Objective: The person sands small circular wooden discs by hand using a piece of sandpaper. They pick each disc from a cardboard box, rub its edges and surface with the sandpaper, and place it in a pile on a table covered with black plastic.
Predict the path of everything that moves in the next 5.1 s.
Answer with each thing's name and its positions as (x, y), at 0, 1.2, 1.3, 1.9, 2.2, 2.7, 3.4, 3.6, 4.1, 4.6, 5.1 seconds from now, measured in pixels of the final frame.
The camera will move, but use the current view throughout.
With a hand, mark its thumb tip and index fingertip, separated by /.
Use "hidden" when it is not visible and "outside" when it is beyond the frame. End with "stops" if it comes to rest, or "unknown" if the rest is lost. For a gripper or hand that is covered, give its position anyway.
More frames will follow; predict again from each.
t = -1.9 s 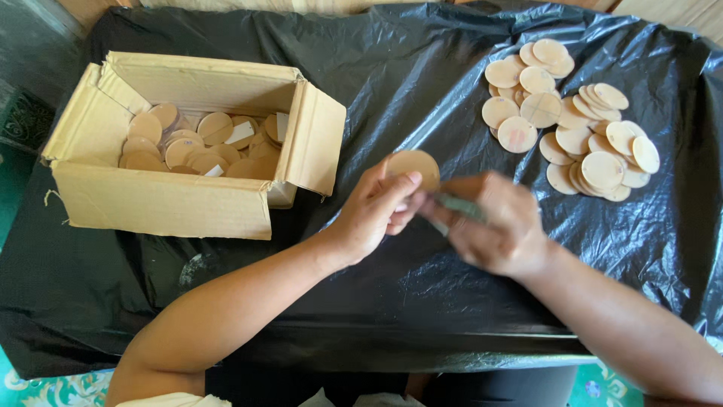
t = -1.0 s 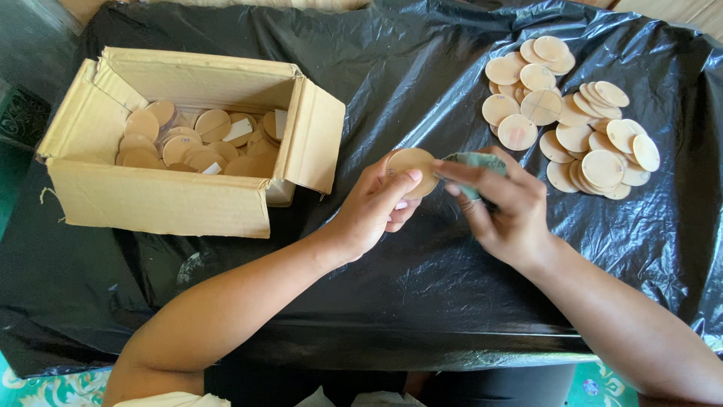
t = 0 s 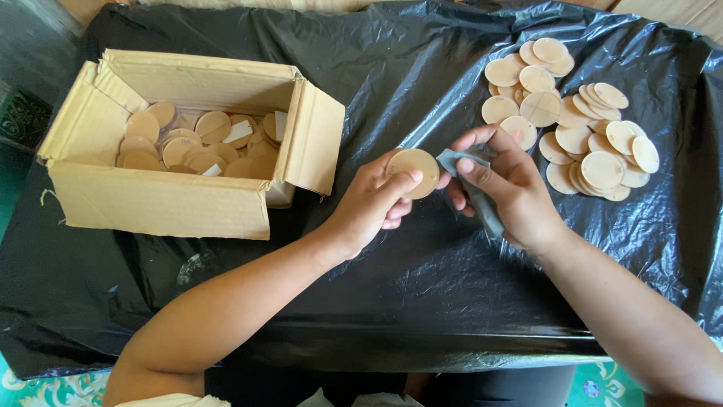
round wooden disc: (412, 173) (399, 158) (401, 159) (405, 170) (406, 173) (412, 178) (412, 181) (409, 176) (420, 188) (406, 178) (412, 180)
grey-green piece of sandpaper: (473, 190) (455, 184) (456, 188) (464, 174) (457, 179) (460, 180) (465, 181) (457, 190) (463, 181) (453, 190) (454, 189)
left hand: (420, 173)/(426, 177) (416, 169)/(400, 153) (417, 173)/(401, 156) (419, 177)/(409, 200) (414, 174)/(407, 206) (419, 181)/(403, 216) (421, 178)/(411, 216) (419, 175)/(410, 211) (429, 190)/(423, 225) (408, 168)/(414, 210) (416, 174)/(422, 217)
right hand: (461, 165)/(454, 148) (448, 183)/(451, 156) (445, 187)/(447, 161) (453, 172)/(451, 162) (449, 191)/(435, 187) (452, 192)/(445, 190) (455, 190)/(450, 191) (449, 196)/(444, 199) (460, 187)/(452, 185) (452, 199)/(438, 195) (452, 199)/(443, 198)

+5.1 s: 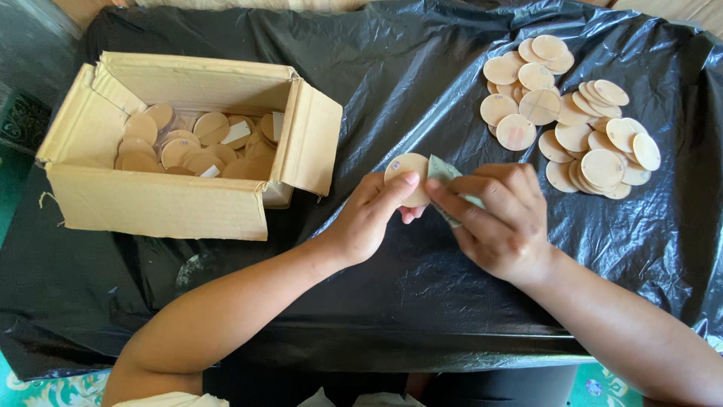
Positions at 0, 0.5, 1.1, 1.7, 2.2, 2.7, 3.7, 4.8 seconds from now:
round wooden disc: (409, 180) (403, 178) (416, 198) (408, 193) (413, 185) (408, 186) (380, 158) (400, 176)
grey-green piece of sandpaper: (451, 188) (450, 186) (452, 190) (449, 191) (457, 190) (450, 203) (440, 160) (459, 146)
left hand: (413, 174)/(419, 216) (410, 170)/(411, 214) (415, 178)/(424, 224) (412, 174)/(417, 213) (418, 167)/(416, 185) (420, 169)/(411, 184) (386, 139)/(380, 152) (408, 163)/(397, 171)
right hand: (449, 198)/(440, 197) (454, 197)/(439, 192) (460, 186)/(442, 184) (461, 188)/(440, 186) (451, 173)/(465, 156) (450, 183)/(458, 169) (439, 191)/(442, 167) (478, 154)/(486, 141)

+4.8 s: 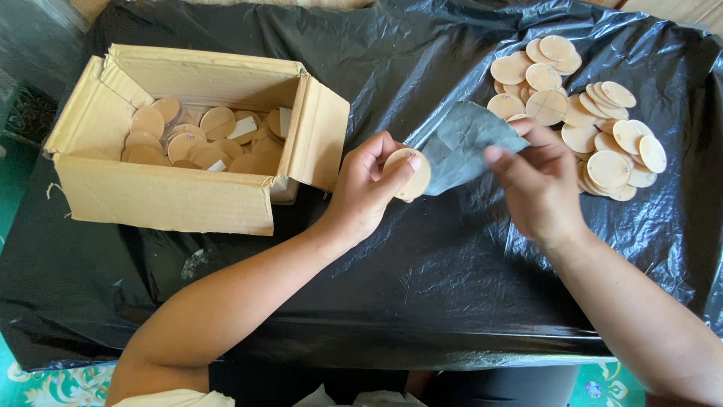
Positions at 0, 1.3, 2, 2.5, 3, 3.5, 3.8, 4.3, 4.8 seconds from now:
round wooden disc: (407, 174) (418, 185) (414, 190) (408, 185) (407, 182) (408, 185) (407, 186) (411, 191) (402, 184)
grey-green piece of sandpaper: (467, 145) (464, 173) (475, 151) (471, 157) (470, 158) (471, 153) (470, 155) stops
left hand: (415, 161)/(403, 169) (422, 169)/(425, 184) (414, 167)/(420, 190) (408, 161)/(414, 183) (404, 158)/(414, 177) (403, 158)/(418, 180) (405, 159)/(420, 179) (409, 160)/(417, 187) (398, 154)/(415, 173)
right hand: (485, 153)/(494, 141) (469, 180)/(477, 169) (448, 192)/(443, 185) (449, 189)/(441, 194) (446, 191)/(442, 196) (456, 193)/(450, 199) (449, 192)/(445, 198) (449, 195)/(439, 197) (448, 197)/(440, 203)

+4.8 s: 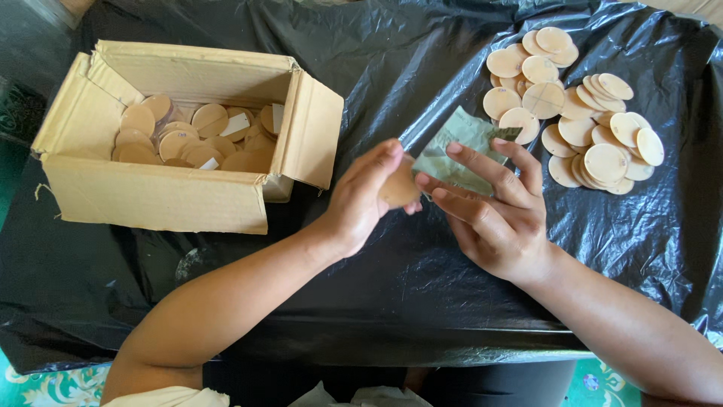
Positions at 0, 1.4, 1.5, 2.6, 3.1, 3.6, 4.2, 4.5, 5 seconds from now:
round wooden disc: (398, 181) (404, 182) (396, 177) (403, 185) (418, 201) (407, 177) (399, 166) (418, 182) (409, 170)
left hand: (393, 150)/(410, 169) (396, 152)/(413, 178) (389, 148)/(405, 169) (400, 158)/(408, 184) (421, 177)/(412, 198) (409, 165)/(414, 177) (404, 152)/(404, 168) (423, 173)/(427, 189) (414, 161)/(423, 174)
right hand: (445, 194)/(437, 199) (443, 183)/(439, 184) (436, 193)/(434, 193) (441, 190)/(440, 189) (451, 189)/(448, 186) (451, 183)/(454, 182) (449, 190)/(450, 193) (460, 183)/(461, 185) (454, 181)/(453, 182)

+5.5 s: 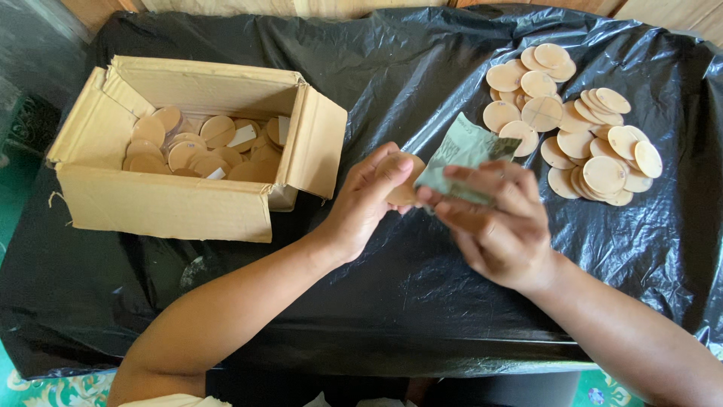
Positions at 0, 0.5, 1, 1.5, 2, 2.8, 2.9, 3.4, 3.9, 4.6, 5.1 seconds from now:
grey-green piece of sandpaper: (467, 159) (466, 164) (477, 152) (467, 162) (468, 164) (478, 149) (467, 163) (469, 157) (473, 161) (475, 154) (488, 147)
left hand: (405, 168)/(417, 184) (411, 167)/(415, 189) (409, 170)/(418, 181) (412, 171)/(425, 186) (409, 167)/(400, 189) (412, 172)/(422, 183) (413, 166)/(394, 194) (412, 171)/(424, 189) (413, 172)/(421, 187) (412, 170)/(415, 187) (417, 172)/(425, 186)
right hand: (434, 209)/(441, 210) (435, 211)/(441, 217) (432, 198)/(451, 207) (422, 217)/(433, 220) (414, 223)/(427, 225) (448, 193)/(451, 200) (409, 220)/(427, 228) (444, 206)/(445, 211) (428, 213)/(431, 215) (425, 214)/(435, 216) (438, 204)/(447, 207)

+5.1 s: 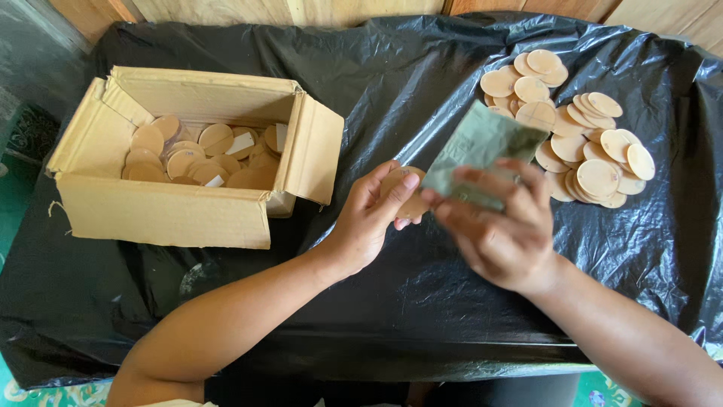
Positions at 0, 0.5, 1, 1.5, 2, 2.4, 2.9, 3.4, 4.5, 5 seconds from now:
round wooden disc: (406, 193) (408, 196) (407, 199) (403, 203) (406, 209) (403, 209) (402, 208) (411, 185) (417, 211) (419, 189)
grey-green piece of sandpaper: (482, 154) (468, 158) (480, 156) (471, 165) (477, 153) (474, 167) (467, 165) (474, 162) (484, 155) (448, 217)
left hand: (413, 179)/(421, 192) (409, 181)/(421, 200) (414, 182)/(415, 209) (412, 183)/(405, 211) (413, 183)/(407, 219) (413, 183)/(407, 215) (413, 183)/(408, 220) (416, 200)/(409, 191) (410, 220)/(412, 210) (420, 203)/(419, 190)
right hand: (434, 210)/(443, 213) (429, 222)/(439, 222) (439, 213)/(449, 218) (427, 230)/(438, 235) (440, 212)/(445, 215) (426, 227)/(438, 232) (426, 231)/(438, 233) (444, 219)/(441, 218) (434, 212)/(451, 218) (466, 195)/(445, 180)

